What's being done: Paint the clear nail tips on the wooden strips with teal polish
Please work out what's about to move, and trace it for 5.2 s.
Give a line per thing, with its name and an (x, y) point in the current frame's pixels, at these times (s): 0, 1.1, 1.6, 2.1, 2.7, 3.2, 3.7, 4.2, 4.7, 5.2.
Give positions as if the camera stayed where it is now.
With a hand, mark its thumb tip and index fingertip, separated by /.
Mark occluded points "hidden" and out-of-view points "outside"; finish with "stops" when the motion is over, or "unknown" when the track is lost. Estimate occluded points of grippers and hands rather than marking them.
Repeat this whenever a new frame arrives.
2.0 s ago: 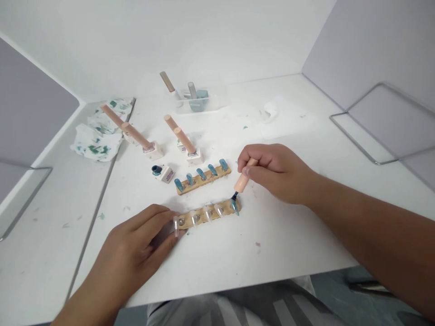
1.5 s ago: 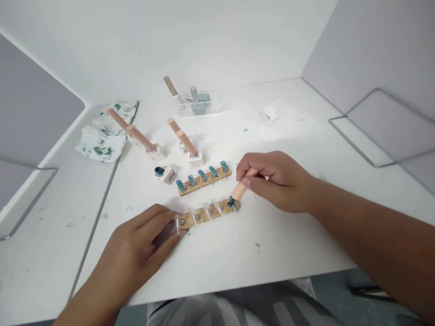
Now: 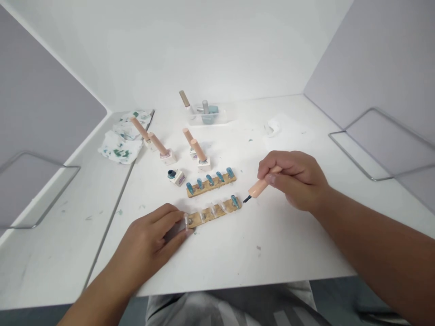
peach-handled nail polish brush: (261, 186) (281, 150) (296, 203) (269, 200) (260, 206) (254, 211) (243, 218) (246, 215) (259, 208) (263, 203)
open white bottle of teal polish: (177, 177) (173, 176) (170, 173) (180, 173) (197, 204) (201, 210) (210, 210) (215, 208) (214, 199) (204, 186)
left hand: (186, 232)/(186, 221) (175, 183)/(170, 174) (178, 177)/(171, 166) (183, 190)/(183, 160) (198, 214)/(217, 183) (202, 220)/(221, 191) (209, 222)/(220, 187) (210, 220)/(210, 190) (210, 212)/(208, 184) (201, 197)/(198, 173)
right hand: (268, 177)/(264, 184) (302, 151)/(287, 144) (322, 207)/(302, 197) (288, 208)/(273, 196) (272, 216)/(260, 203) (267, 221)/(255, 205) (254, 228)/(244, 215) (254, 226)/(254, 220) (268, 216)/(266, 210) (271, 208)/(269, 204)

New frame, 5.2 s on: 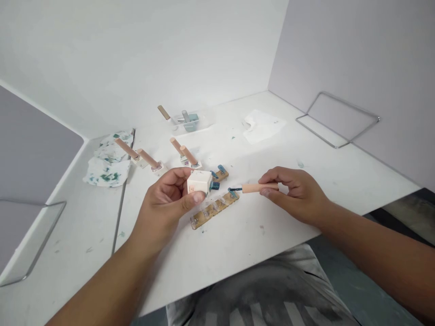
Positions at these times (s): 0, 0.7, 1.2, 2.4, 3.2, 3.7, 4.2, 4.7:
peach-handled nail polish brush: (256, 187) (256, 188) (258, 193) (239, 187) (245, 196) (242, 194) (241, 191) (248, 189)
open white bottle of teal polish: (201, 183) (195, 180) (195, 180) (187, 173) (185, 168) (184, 165) (181, 164) (166, 163)
left hand: (201, 194)/(193, 175) (196, 190)/(188, 172) (198, 190)/(190, 172) (187, 184)/(177, 167) (186, 179)/(176, 163) (188, 174)/(177, 159) (186, 173)/(176, 160) (168, 168)/(161, 151)
right hand: (263, 189)/(261, 187) (264, 191)/(261, 187) (267, 195)/(262, 192) (252, 188)/(241, 192) (259, 195)/(248, 199) (255, 193)/(243, 199) (253, 191)/(246, 196) (258, 185)/(249, 189)

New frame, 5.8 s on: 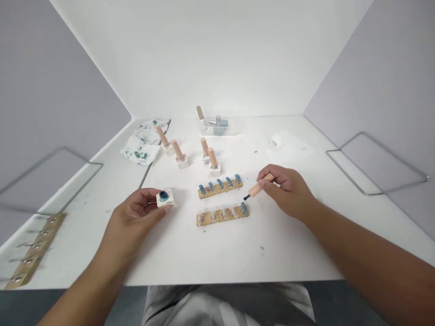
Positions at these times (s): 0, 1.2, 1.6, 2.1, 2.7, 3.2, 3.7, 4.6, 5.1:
peach-handled nail polish brush: (258, 187) (253, 192) (254, 194) (258, 200) (262, 201) (264, 196) stops
open white bottle of teal polish: (166, 199) (172, 205) (172, 205) (172, 205) (172, 204) (172, 215) (172, 212) stops
left hand: (169, 206)/(162, 195) (177, 209)/(165, 199) (177, 210)/(167, 200) (177, 210)/(167, 199) (177, 210)/(168, 199) (177, 221)/(163, 195) (178, 226)/(165, 202) (177, 228)/(173, 203) (177, 221)/(174, 207)
right hand: (262, 183)/(262, 187) (255, 182)/(260, 191) (255, 184)/(261, 193) (258, 191)/(262, 198) (261, 194)/(267, 202) (265, 189)/(268, 196) (263, 188)/(265, 195) stops

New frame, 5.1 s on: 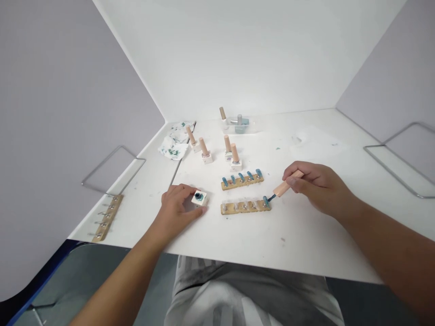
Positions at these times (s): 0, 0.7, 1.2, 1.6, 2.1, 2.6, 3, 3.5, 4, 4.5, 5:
peach-handled nail polish brush: (285, 186) (285, 174) (274, 169) (269, 175) (267, 176) (260, 185) (261, 186) (268, 184) (270, 184) (273, 186) (271, 189)
open white bottle of teal polish: (200, 198) (204, 192) (225, 172) (228, 176) (229, 176) (236, 182) (237, 179) (235, 179) (236, 181) (241, 188) (240, 186)
left hand: (203, 207)/(201, 195) (205, 201)/(205, 184) (223, 183)/(230, 159) (224, 187)/(236, 166) (225, 188)/(235, 166) (232, 195)/(241, 172) (232, 190)/(243, 167) (229, 190)/(241, 167) (227, 192)/(240, 169) (229, 198)/(245, 175) (229, 194)/(243, 173)
right hand: (287, 178)/(288, 185) (294, 171)/(288, 171) (284, 167)/(280, 166) (277, 175)/(275, 174) (274, 178)/(273, 176) (268, 190)/(266, 184) (270, 190)/(268, 186) (276, 187)/(273, 182) (277, 186)/(277, 185) (280, 187)/(278, 188) (278, 191)/(276, 192)

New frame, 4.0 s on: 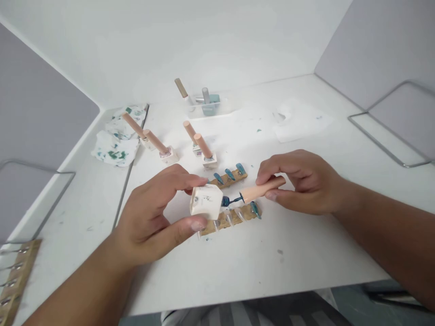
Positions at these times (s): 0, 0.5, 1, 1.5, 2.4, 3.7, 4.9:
peach-handled nail polish brush: (258, 191) (261, 191) (260, 195) (265, 184) (259, 185) (255, 187) (258, 197)
open white bottle of teal polish: (207, 202) (218, 207) (215, 204) (200, 195) (204, 191) (202, 190) (183, 178)
left hand: (196, 221)/(210, 183) (202, 225)/(221, 189) (201, 221)/(217, 185) (183, 211)/(194, 173) (197, 210)/(198, 174) (192, 205)/(197, 175) (171, 186)/(184, 164)
right hand: (268, 192)/(268, 192) (271, 190)/(269, 193) (269, 195)/(267, 198) (276, 185)/(274, 184) (269, 190)/(266, 187) (266, 189)/(262, 185) (270, 196)/(267, 199)

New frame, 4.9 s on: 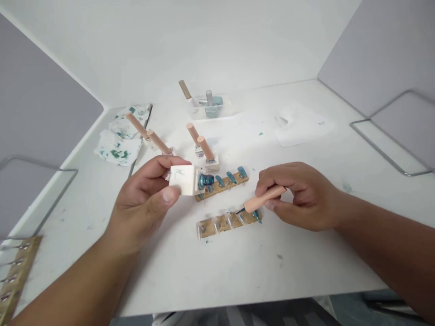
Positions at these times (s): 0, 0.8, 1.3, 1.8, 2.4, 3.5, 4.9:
peach-handled nail polish brush: (260, 201) (262, 195) (268, 216) (268, 217) (271, 222) (256, 202) (264, 217)
right hand: (271, 201)/(268, 204) (271, 196)/(270, 201) (280, 212)/(277, 218) (281, 215)/(277, 226) (284, 219)/(279, 233) (265, 200)/(266, 204) (276, 215)/(279, 223)

